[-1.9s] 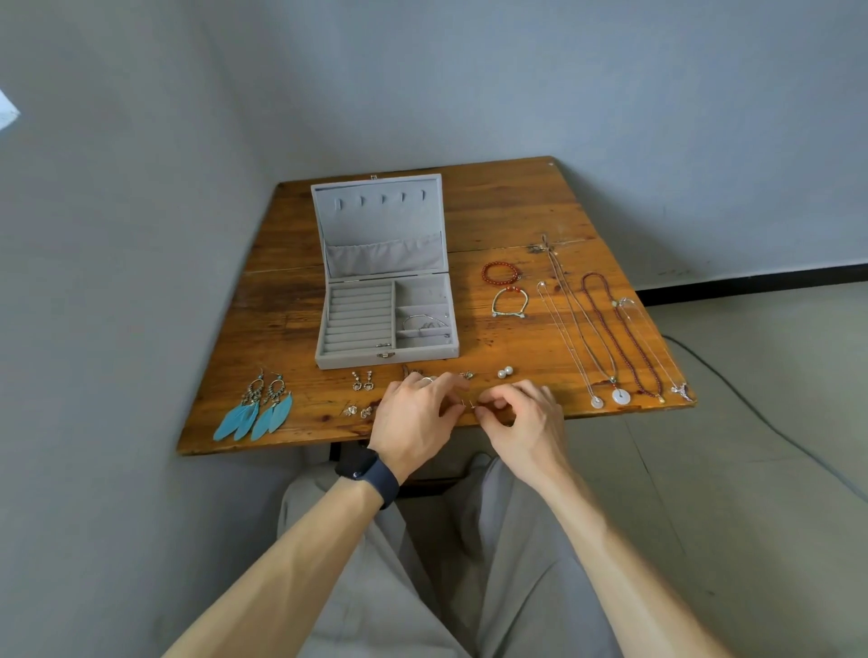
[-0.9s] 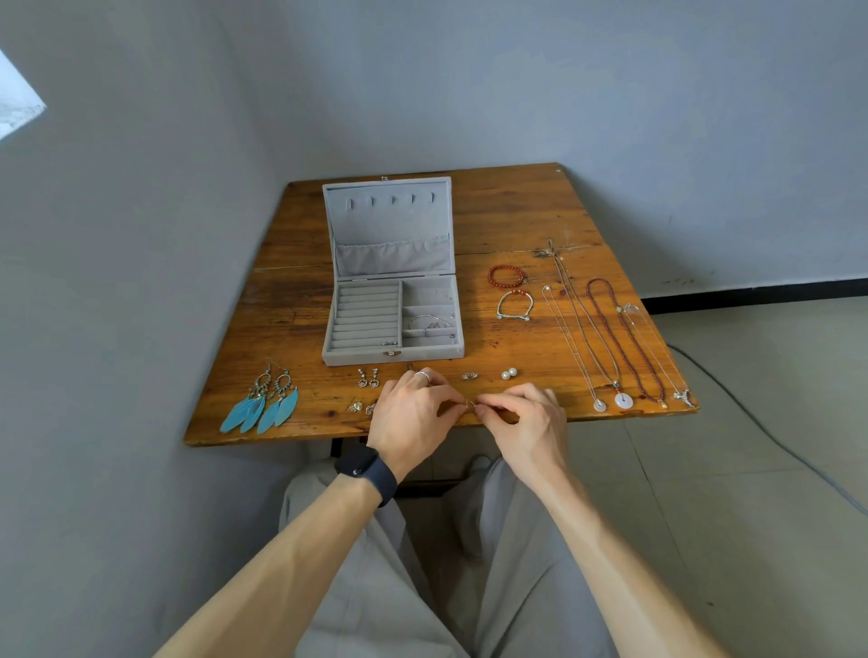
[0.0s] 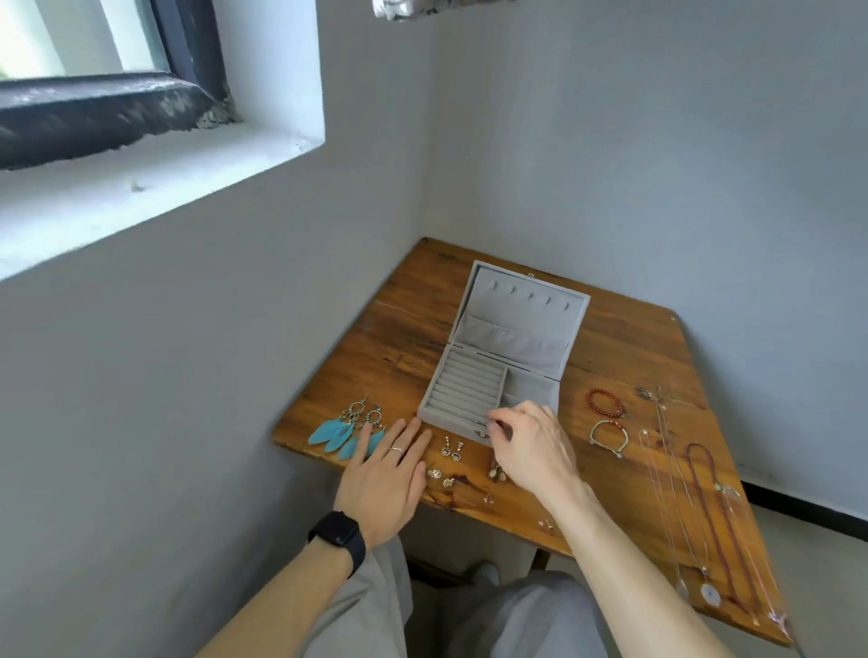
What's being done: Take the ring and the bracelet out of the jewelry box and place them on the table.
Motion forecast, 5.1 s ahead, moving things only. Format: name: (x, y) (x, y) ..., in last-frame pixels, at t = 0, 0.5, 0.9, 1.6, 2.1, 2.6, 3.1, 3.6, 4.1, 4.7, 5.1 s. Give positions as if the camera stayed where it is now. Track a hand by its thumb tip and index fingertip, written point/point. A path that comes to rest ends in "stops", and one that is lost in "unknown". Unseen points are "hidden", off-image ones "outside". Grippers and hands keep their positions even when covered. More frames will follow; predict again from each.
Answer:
tiny stud earring: hidden (483, 424) (484, 428) (606, 501) (606, 522) (607, 525) (608, 523) (598, 544) stops
tiny stud earring: hidden hidden hidden hidden hidden (478, 422) (536, 451) (578, 536) stops
left hand: (421, 464)/(423, 436) (421, 463)/(422, 437) (420, 464)/(422, 437) (440, 434)/(440, 409) (485, 425)/(486, 417) (483, 415)/(476, 415) (540, 453)/(536, 449) (587, 529)/(578, 524) (589, 531)/(581, 527) (576, 521)/(573, 512) (471, 409)/(466, 378)
right hand: (493, 420)/(491, 408) (483, 417)/(484, 415) (488, 422)/(489, 414) (606, 512)/(601, 497) (606, 533)/(602, 521) (605, 532)/(601, 521) (606, 532)/(607, 515) (602, 555)/(599, 542) (595, 549)/(598, 538) (590, 548)/(596, 532) (595, 556)/(597, 536)

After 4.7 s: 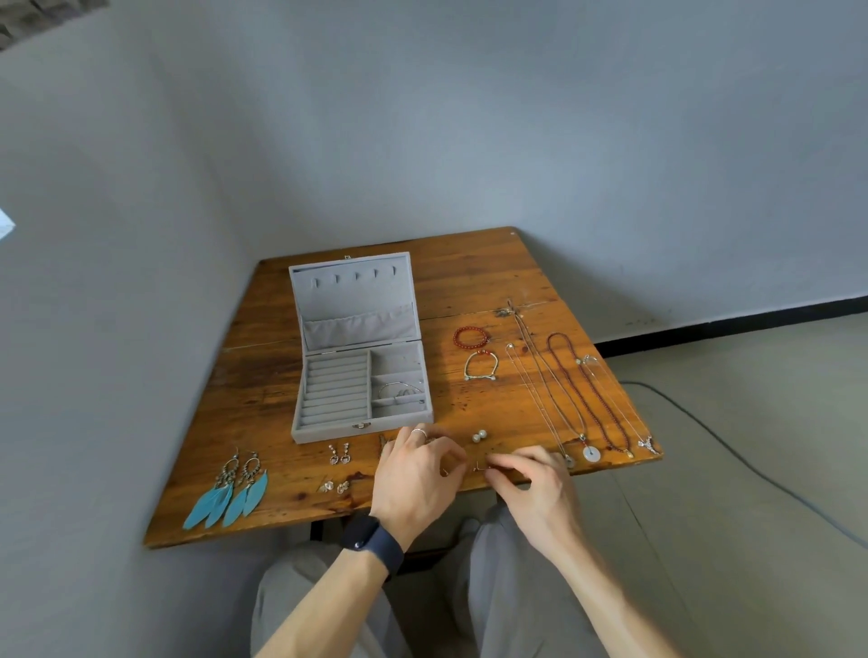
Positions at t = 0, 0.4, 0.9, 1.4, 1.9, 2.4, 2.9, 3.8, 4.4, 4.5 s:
thin silver bracelet with red bead: (404, 389) (404, 389) (404, 389) (403, 391) (402, 392) (408, 369) (414, 344) (505, 357) (485, 392) (486, 394)
left hand: (464, 457)/(462, 450) (339, 408)/(326, 382) (336, 411)/(327, 384) (333, 408)/(323, 382) (334, 408)/(323, 382) (335, 408)/(324, 382) (335, 409)/(325, 383) (489, 366)/(508, 357) (464, 377)/(468, 375) (464, 375)/(466, 374)
right hand: (488, 472)/(490, 455) (492, 477)/(490, 459) (414, 405)/(408, 392) (376, 386)/(371, 380) (394, 370)/(390, 378) (384, 381)/(378, 377) (419, 324)/(413, 328) (507, 328)/(494, 324) (501, 379)/(501, 378) (502, 379)/(501, 377)

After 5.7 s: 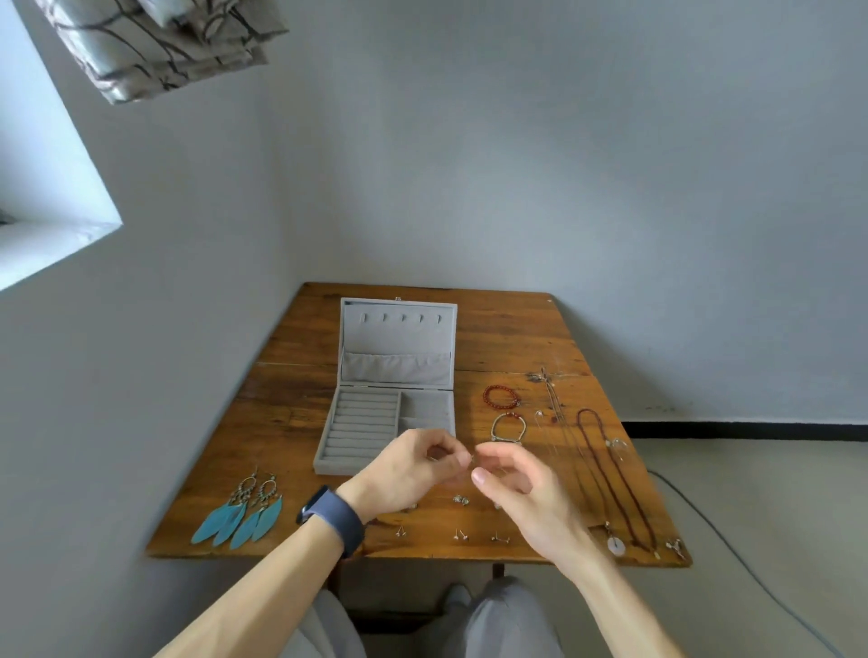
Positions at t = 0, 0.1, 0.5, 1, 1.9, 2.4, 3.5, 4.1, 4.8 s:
fine silver chain bracelet: (469, 469) (451, 498) (456, 537) (502, 530) (538, 527) (546, 503) (531, 494) (529, 495) (517, 506)
left hand: (471, 454)/(468, 462) (463, 474)/(460, 480) (452, 531)/(451, 529) (481, 514)/(482, 533) (525, 514)/(520, 521) (535, 496)/(528, 504) (519, 483)/(507, 484) (518, 484)/(507, 484) (349, 502)/(350, 481)
right hand: (477, 471)/(474, 453) (459, 491)/(453, 484) (472, 526)/(465, 530) (532, 526)/(525, 537) (556, 534)/(552, 534) (560, 499)/(556, 499) (546, 497)/(546, 496) (541, 503)/(546, 505) (440, 522)/(432, 505)

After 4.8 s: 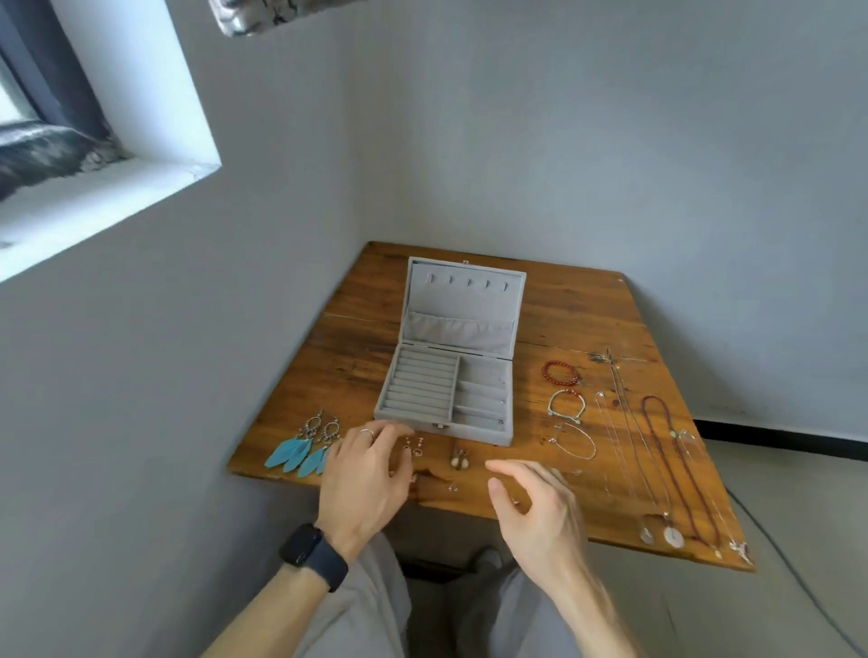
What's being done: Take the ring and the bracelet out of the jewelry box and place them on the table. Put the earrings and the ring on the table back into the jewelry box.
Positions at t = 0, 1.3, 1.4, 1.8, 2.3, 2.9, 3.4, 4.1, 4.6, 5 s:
turquoise feather earring: (317, 453) (321, 452) (310, 435) (356, 432) (409, 447) (481, 456) (459, 407) (434, 291) (434, 321) (449, 297)
left hand: (406, 451)/(408, 432) (297, 423)/(287, 396) (297, 422)/(287, 395) (316, 391)/(325, 384) (439, 397)/(438, 393) (461, 377)/(459, 390) (439, 339)/(437, 344) (419, 290)/(412, 262) (416, 287)/(407, 264) (420, 309)/(406, 266)
right hand: (494, 483)/(486, 466) (316, 399)/(311, 406) (319, 392)/(313, 391) (364, 385)/(356, 382) (440, 398)/(441, 379) (462, 393)/(455, 386) (447, 351)/(441, 356) (435, 271)/(428, 283) (425, 292)/(428, 292) (454, 302)/(448, 294)

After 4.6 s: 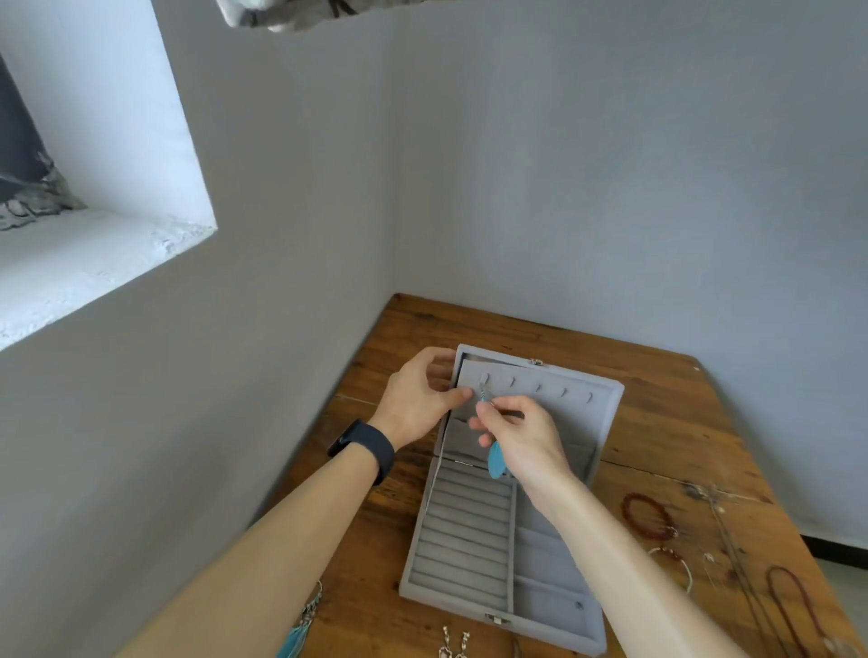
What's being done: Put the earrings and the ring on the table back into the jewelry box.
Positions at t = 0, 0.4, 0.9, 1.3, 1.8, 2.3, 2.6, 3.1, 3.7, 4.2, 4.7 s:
turquoise feather earring: (495, 448) (519, 415) (495, 415) (483, 411) stops
turquoise feather earring: (300, 627) (300, 627) (300, 627) (300, 627) (300, 627) (300, 627) (300, 627) (298, 612) outside outside outside
left hand: (470, 389)/(458, 355) (471, 418)/(454, 354) (466, 425)/(455, 351) (470, 419)/(460, 353) (474, 405)/(458, 353) (330, 554)/(318, 497) (287, 633)/(271, 564) (287, 634)/(275, 568) (360, 609)/(365, 576) (436, 598)/(439, 614) (504, 558)/(491, 574)
right hand: (483, 399)/(486, 398) (521, 417)/(514, 405) (511, 430)/(511, 420) (499, 447)/(487, 421) (488, 470)/(488, 432) (402, 563)/(398, 523) (328, 597)/(336, 559) (309, 560)/(298, 568) (375, 608)/(359, 587) (444, 631)/(455, 610) (521, 596)/(507, 586)

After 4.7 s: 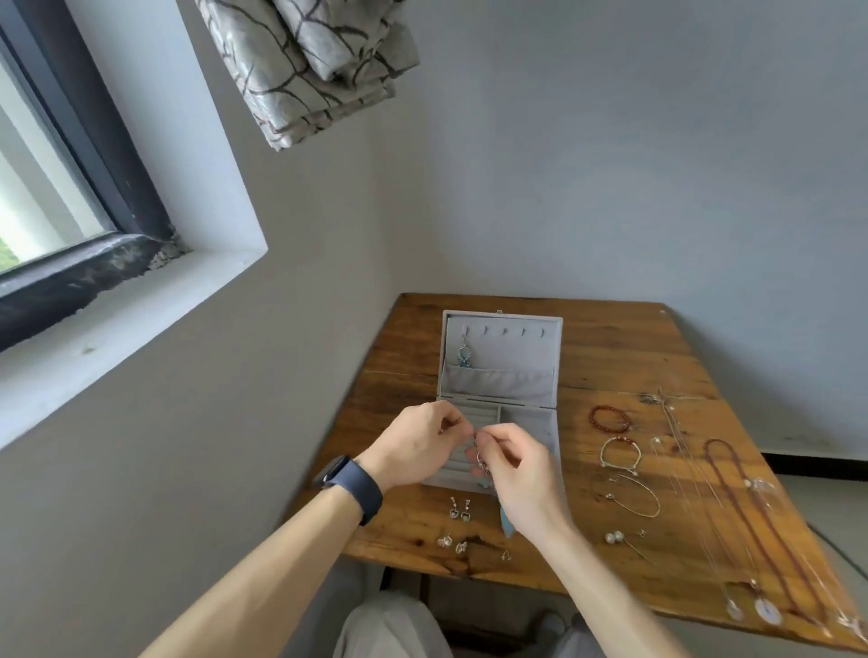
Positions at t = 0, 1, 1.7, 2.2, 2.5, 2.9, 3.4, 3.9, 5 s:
turquoise feather earring: (496, 497) (477, 361) (471, 366) (483, 349) (479, 357) (473, 358) (468, 364) (474, 358) (468, 354)
left hand: (469, 420)/(464, 433) (455, 344)/(430, 316) (455, 349)/(445, 326) (456, 364)/(442, 321) (456, 363)/(443, 321) (456, 364)/(441, 320) (455, 365)/(443, 320) (456, 365)/(443, 321) (451, 349)/(446, 329)
right hand: (481, 439)/(473, 435) (472, 321)/(466, 333) (474, 363)/(478, 362) (494, 358)/(498, 354) (488, 362)/(494, 359) (479, 353)/(482, 354) (489, 364)/(490, 358) (489, 353)/(492, 355) (500, 400)/(491, 370)

